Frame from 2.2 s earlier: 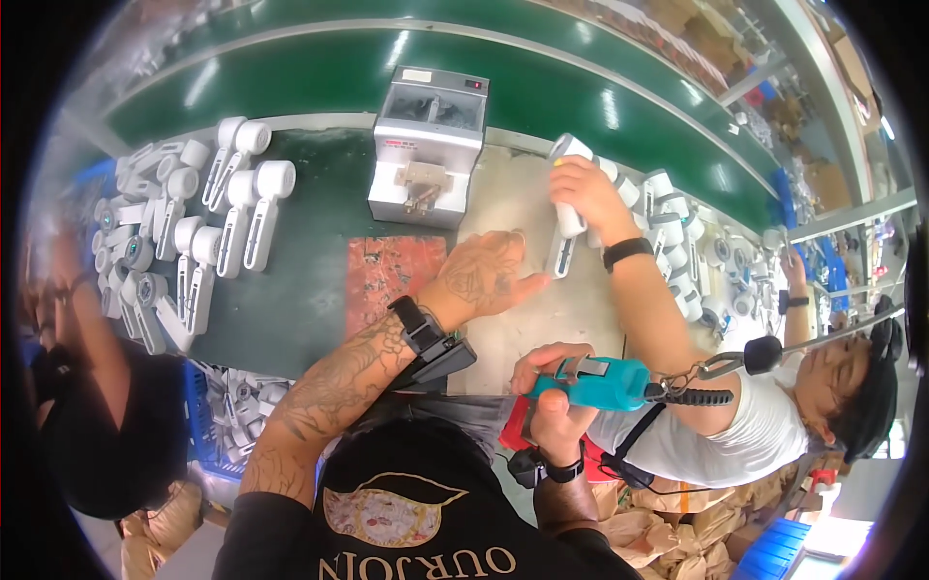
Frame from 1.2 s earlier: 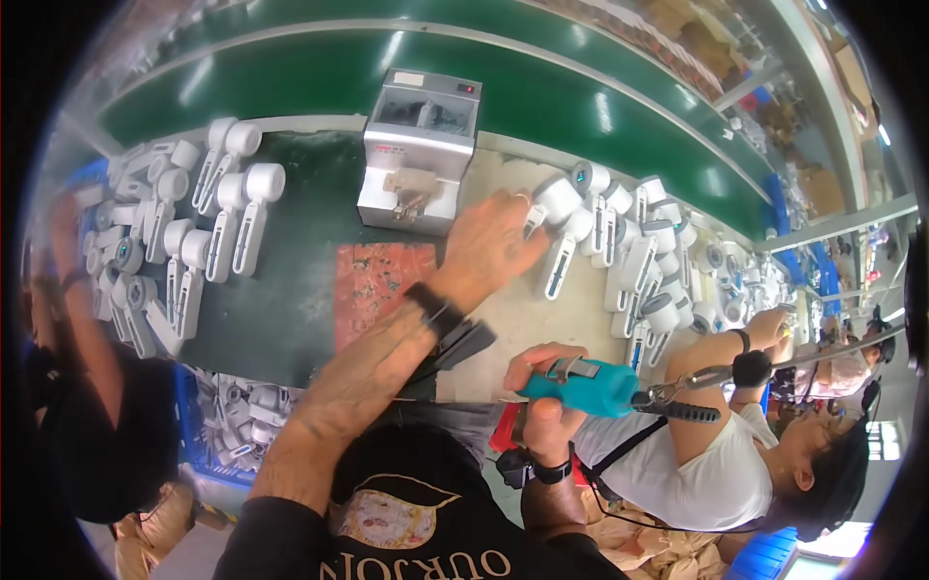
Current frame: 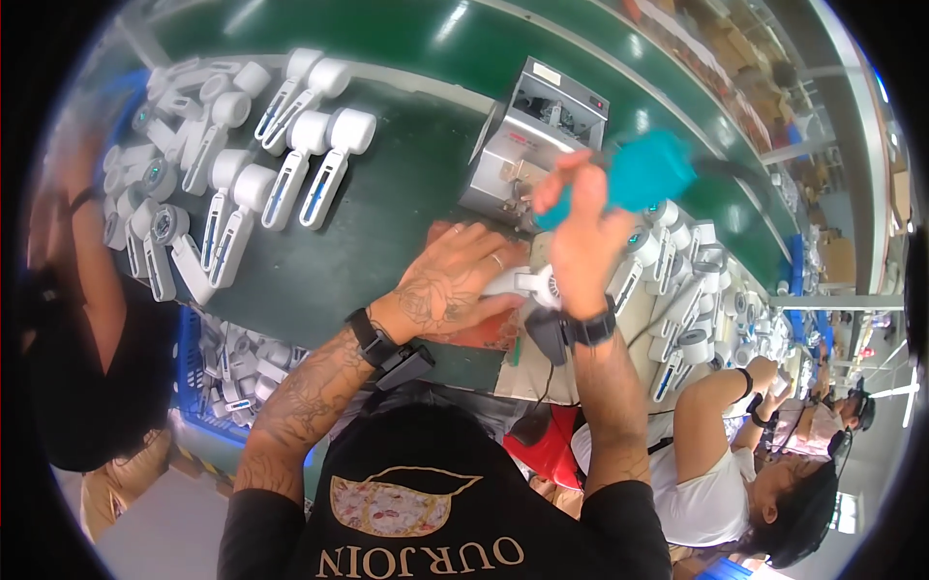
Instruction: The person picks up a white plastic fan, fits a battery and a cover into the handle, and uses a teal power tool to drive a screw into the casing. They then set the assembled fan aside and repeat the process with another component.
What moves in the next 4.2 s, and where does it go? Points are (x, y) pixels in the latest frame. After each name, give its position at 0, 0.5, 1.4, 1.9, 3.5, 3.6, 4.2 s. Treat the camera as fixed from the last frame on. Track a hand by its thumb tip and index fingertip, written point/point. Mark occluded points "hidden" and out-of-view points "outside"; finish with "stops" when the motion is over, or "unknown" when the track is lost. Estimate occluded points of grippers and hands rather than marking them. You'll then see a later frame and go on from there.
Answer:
teal electric screwdriver: (627, 180) (643, 246) (641, 231) (621, 169) (620, 383) (625, 389) (650, 415)
left hand: (510, 303)/(519, 255) (518, 302)/(524, 264) (516, 308)/(519, 262) (506, 294)/(521, 254) (241, 167)/(227, 146) (251, 161)/(247, 138) (614, 271)/(604, 241)
right hand: (592, 166)/(569, 168) (613, 231)/(586, 219) (610, 209)/(583, 205) (592, 158)/(569, 156) (603, 401)/(573, 358) (586, 407)/(561, 356) (631, 434)/(603, 380)

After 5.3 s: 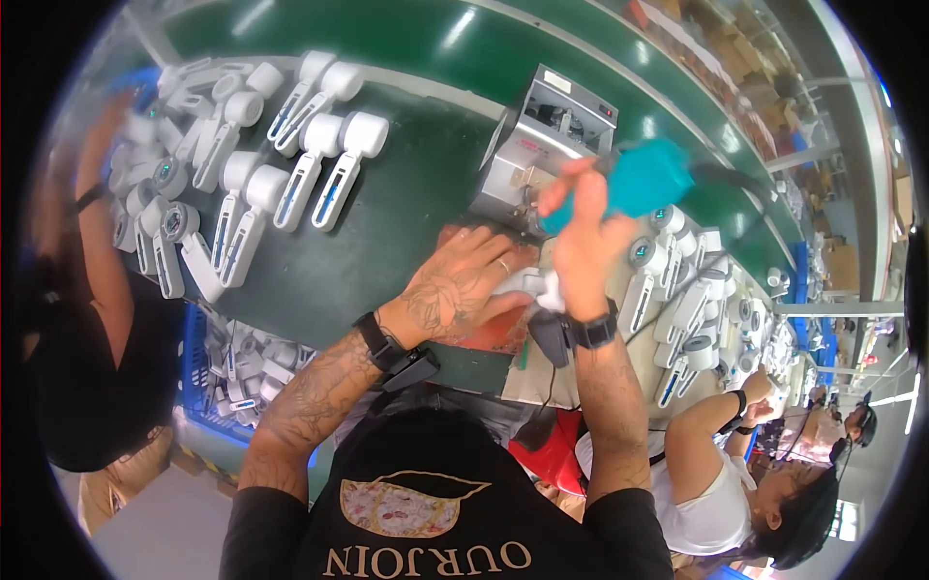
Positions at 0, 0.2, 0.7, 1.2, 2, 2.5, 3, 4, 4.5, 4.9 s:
teal electric screwdriver: (627, 186) (654, 247) (633, 240) (636, 173) (647, 283) (635, 269) (672, 377) (666, 400) (652, 180) (615, 165)
white handheld fan: (642, 278) (642, 278) (642, 278) (642, 278) hidden hidden hidden (622, 285) (533, 290) (520, 280)
left hand: (518, 300)/(529, 257) (522, 299)/(529, 255) (521, 300)/(527, 259) (516, 298)/(527, 256) (514, 293)/(529, 258) (507, 308)/(526, 272) (210, 166)/(202, 142) (602, 291)/(595, 275) (514, 294)/(524, 264) (514, 298)/(526, 259)
right hand: (586, 171)/(570, 168) (625, 230)/(595, 213) (602, 233)/(577, 230) (600, 151)/(581, 149) (616, 271)/(592, 251) (604, 271)/(582, 255) (676, 384)/(642, 343) (651, 416)/(626, 363) (624, 163)/(597, 154) (581, 153)/(565, 153)

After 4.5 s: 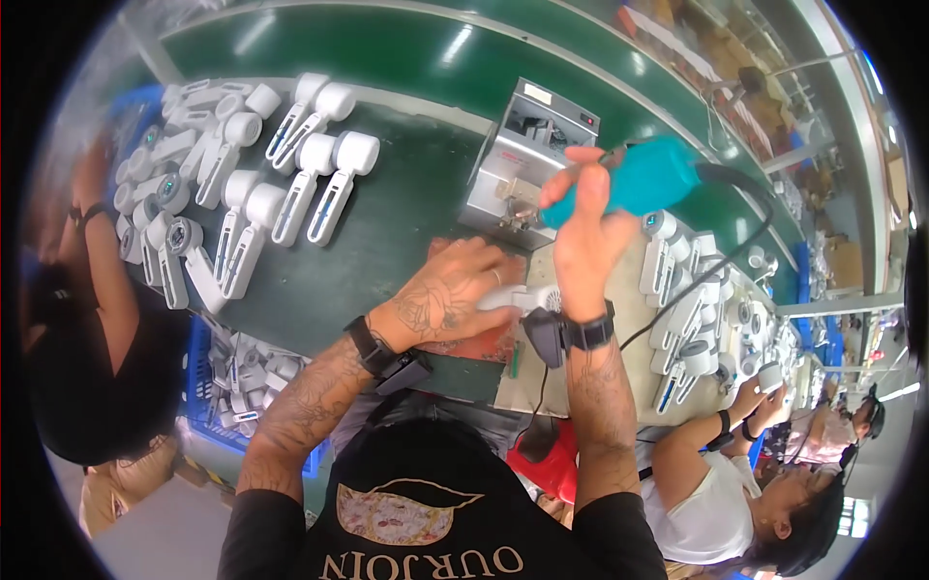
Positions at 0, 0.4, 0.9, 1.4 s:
teal electric screwdriver: (630, 181) (594, 169) (626, 249) (611, 236)
white handheld fan: (520, 297) (503, 285) stops
right hand: (599, 165)/(575, 159) (558, 160)/(545, 161) (590, 235)/(570, 227) (576, 229)/(559, 229)

